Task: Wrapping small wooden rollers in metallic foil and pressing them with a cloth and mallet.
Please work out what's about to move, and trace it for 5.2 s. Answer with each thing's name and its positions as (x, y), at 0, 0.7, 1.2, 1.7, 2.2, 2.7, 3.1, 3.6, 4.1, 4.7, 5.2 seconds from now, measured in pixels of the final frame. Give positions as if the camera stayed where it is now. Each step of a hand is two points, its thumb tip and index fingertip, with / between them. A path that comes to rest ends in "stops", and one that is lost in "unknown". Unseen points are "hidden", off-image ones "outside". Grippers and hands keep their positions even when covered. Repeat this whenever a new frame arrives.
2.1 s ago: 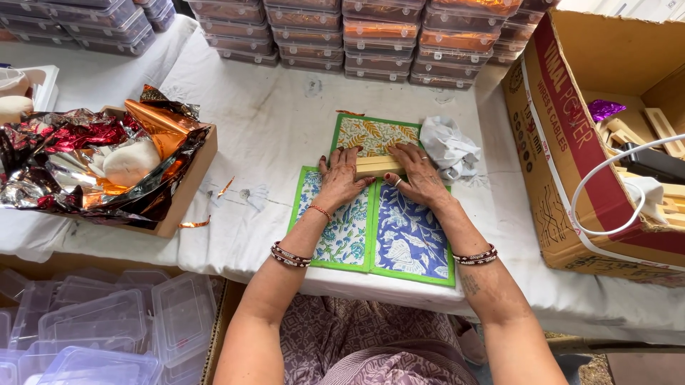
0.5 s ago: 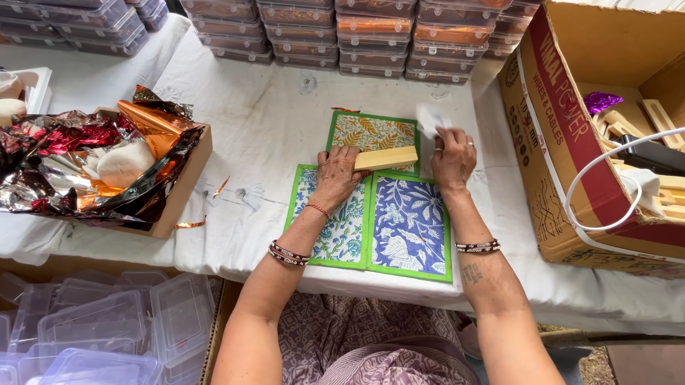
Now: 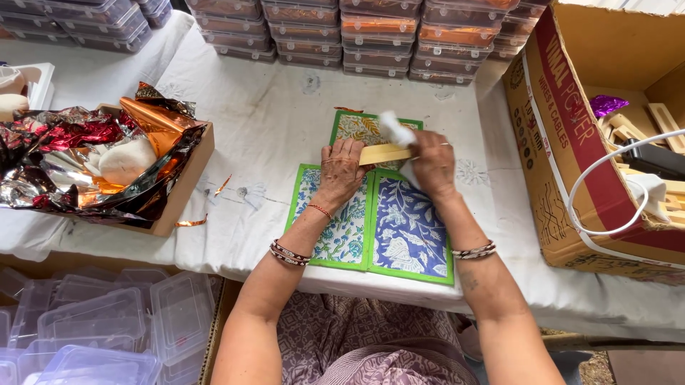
pale wooden block: (383, 154) (409, 142) (382, 154) (385, 157) (378, 160) (386, 157) (378, 154) (376, 156) stops
white cloth: (397, 133) (400, 118) (391, 144) (423, 134) (392, 147) (471, 135) (460, 148) stops
left hand: (372, 165)/(364, 147) (388, 168)/(379, 144) (376, 163)/(365, 140) (368, 172)/(354, 155) (368, 174)/(358, 158) (368, 173)/(358, 155) (362, 165)/(354, 143) (366, 166)/(353, 136) (355, 151)/(351, 136) (138, 121)/(135, 120) (35, 167)/(29, 166)
right hand: (412, 146)/(412, 131) (394, 153)/(400, 144) (397, 170)/(401, 139) (418, 143)/(434, 130) (398, 163)/(397, 145) (420, 143)/(437, 120) (394, 168)/(394, 145) (389, 168)/(389, 143) (390, 166)/(389, 145) stops

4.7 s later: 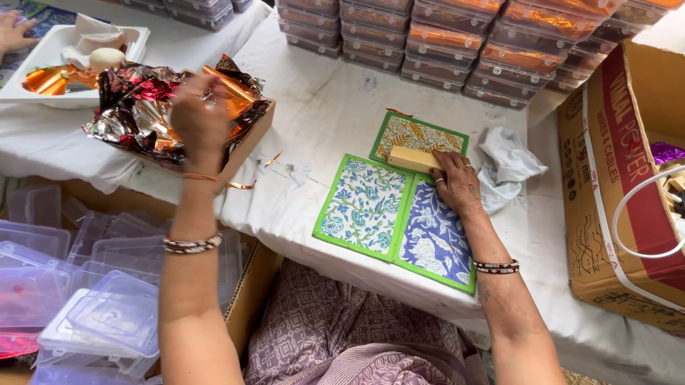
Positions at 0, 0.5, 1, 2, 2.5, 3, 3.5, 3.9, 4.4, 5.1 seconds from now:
copper and silver foil sheet: hidden hidden hidden hidden (121, 85) (132, 73) (121, 25) (305, 105) (408, 113) (353, 123)
left hand: (220, 83)/(217, 81) (126, 109)/(121, 107) (107, 93)/(94, 78) (126, 92)/(105, 74) (130, 91)/(125, 90) (112, 74)/(109, 73) (105, 18)/(107, 19) (378, 128)/(378, 128) (388, 82)/(394, 79) (332, 106)/(300, 91)

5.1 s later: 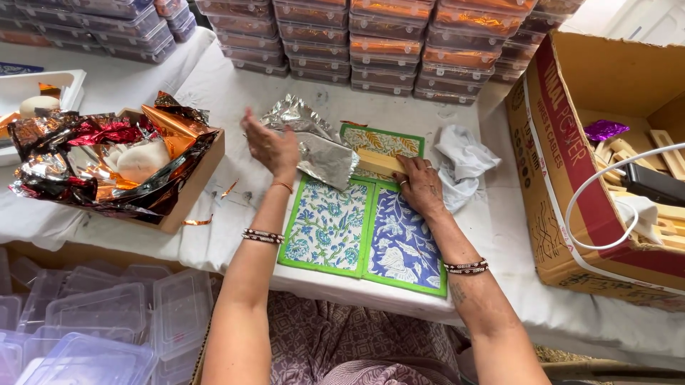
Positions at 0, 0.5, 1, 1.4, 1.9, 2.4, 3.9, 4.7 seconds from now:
pale wooden block: (381, 163) (386, 156) (433, 133) (395, 141) (381, 173) stops
copper and silver foil sheet: (311, 141) (292, 138) (374, 125) (372, 135) (372, 130) (372, 130) (375, 134) (374, 141)
left hand: (287, 127)/(251, 117) (337, 173)/(329, 166) (383, 172)/(385, 172) (369, 150)/(369, 148) (377, 185)/(378, 172) (372, 182)/(372, 179) (360, 169)/(361, 160) (355, 160)/(355, 160)
right hand: (395, 174)/(399, 156) (401, 169)/(406, 150) (439, 152)/(452, 139) (412, 161)/(419, 141) (393, 181)/(387, 159) (395, 178)/(389, 157) (395, 178)/(394, 162) (422, 155)/(416, 144)

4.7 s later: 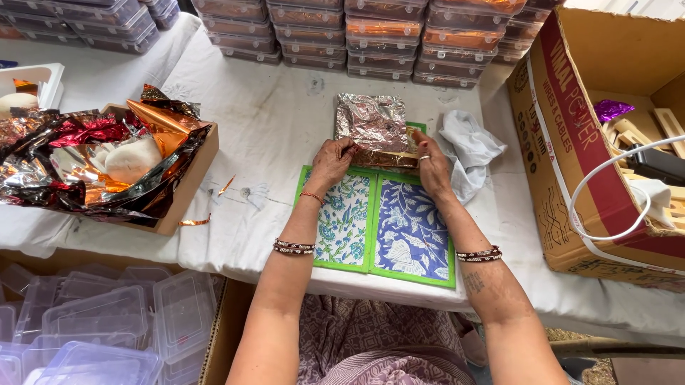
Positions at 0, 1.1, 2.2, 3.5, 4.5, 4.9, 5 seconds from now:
copper and silver foil sheet: (374, 128) (375, 130) (372, 132) (378, 140) (377, 145) stops
left hand: (354, 149)/(354, 149) (349, 145)/(347, 147) (370, 173)/(366, 157) (367, 161)/(364, 154) (355, 167)/(355, 147) (356, 155)/(350, 149) (359, 154)/(354, 144)
right hand: (423, 141)/(416, 131) (414, 147)/(406, 132) (397, 164)/(395, 150) (403, 162)/(394, 151) (401, 159)/(401, 149) (404, 154)/(406, 154) (405, 153)/(408, 155)

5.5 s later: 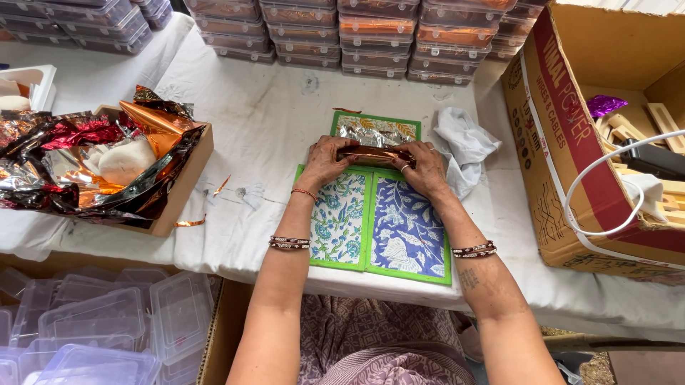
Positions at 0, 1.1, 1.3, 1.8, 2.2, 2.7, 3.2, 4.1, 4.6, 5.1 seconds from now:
pale wooden block: (375, 155) (378, 157) (378, 156) (376, 155) (379, 157) (377, 160) (379, 156) (377, 154) (418, 117) (496, 105)
copper and silver foil sheet: (375, 148) (378, 157) (378, 156) (376, 155) (379, 157) (377, 160) (379, 156) (377, 154) (418, 117) (496, 105)
right hand: (395, 161)/(397, 149) (399, 156)/(399, 149) (401, 151)/(403, 151) (399, 155)/(401, 147) (402, 147)/(404, 149) (396, 159)/(399, 150) (404, 150)/(399, 145) (405, 164)/(397, 146) (442, 140)/(445, 126) (500, 130)/(515, 124)

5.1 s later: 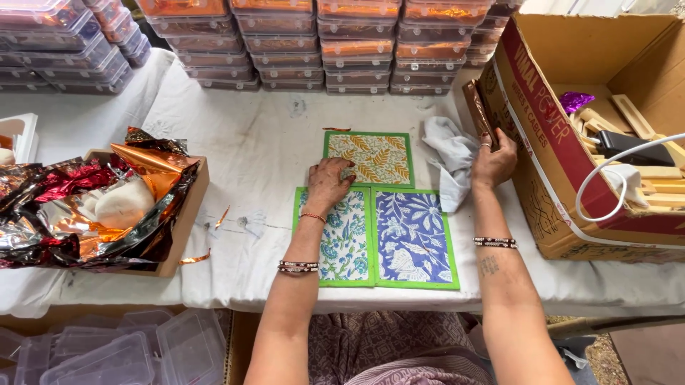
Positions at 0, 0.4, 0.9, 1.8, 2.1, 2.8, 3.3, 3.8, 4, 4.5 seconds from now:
pale wooden block: (479, 112) (472, 103) (472, 100) (478, 104) stops
copper and silver foil sheet: (479, 112) (472, 103) (472, 100) (478, 104) stops
right hand: (486, 135)/(499, 128) (476, 118)/(487, 109) (471, 123)/(478, 117) (520, 252)/(506, 235) outside outside outside (681, 201)/outside outside (674, 203)/(682, 197)

